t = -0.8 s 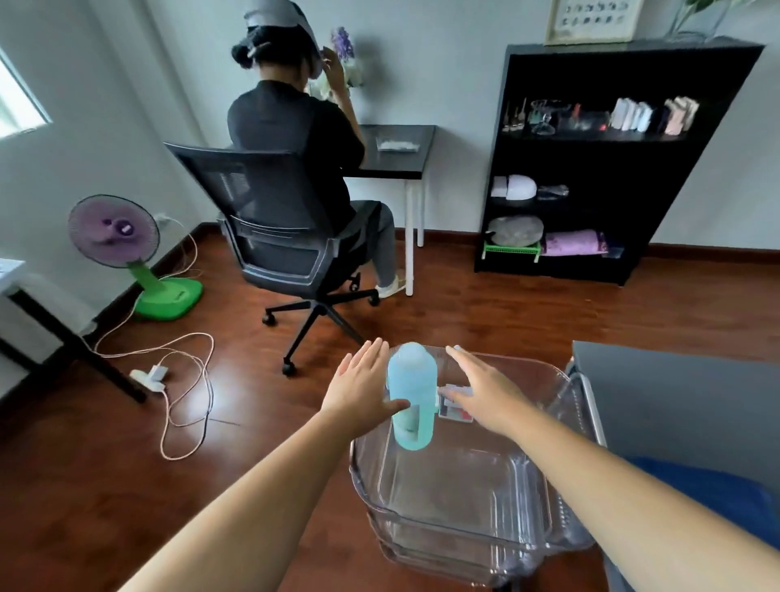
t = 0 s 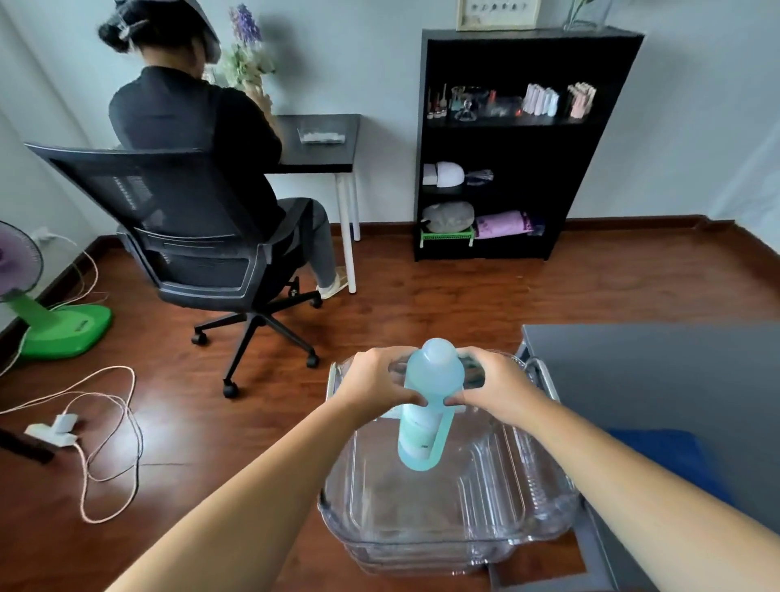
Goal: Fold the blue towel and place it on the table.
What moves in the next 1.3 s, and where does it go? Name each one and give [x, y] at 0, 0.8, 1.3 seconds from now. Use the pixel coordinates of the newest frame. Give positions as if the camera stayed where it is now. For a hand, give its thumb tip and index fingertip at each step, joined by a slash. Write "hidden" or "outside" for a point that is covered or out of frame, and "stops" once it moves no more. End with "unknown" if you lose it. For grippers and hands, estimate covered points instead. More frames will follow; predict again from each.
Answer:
light blue plastic bottle: [428, 404] [518, 363] [515, 367]
left hand: [424, 404]/[426, 360] [507, 370]/[510, 331] [509, 371]/[495, 321]
right hand: [442, 404]/[445, 357] [524, 374]/[526, 333] [530, 374]/[538, 325]

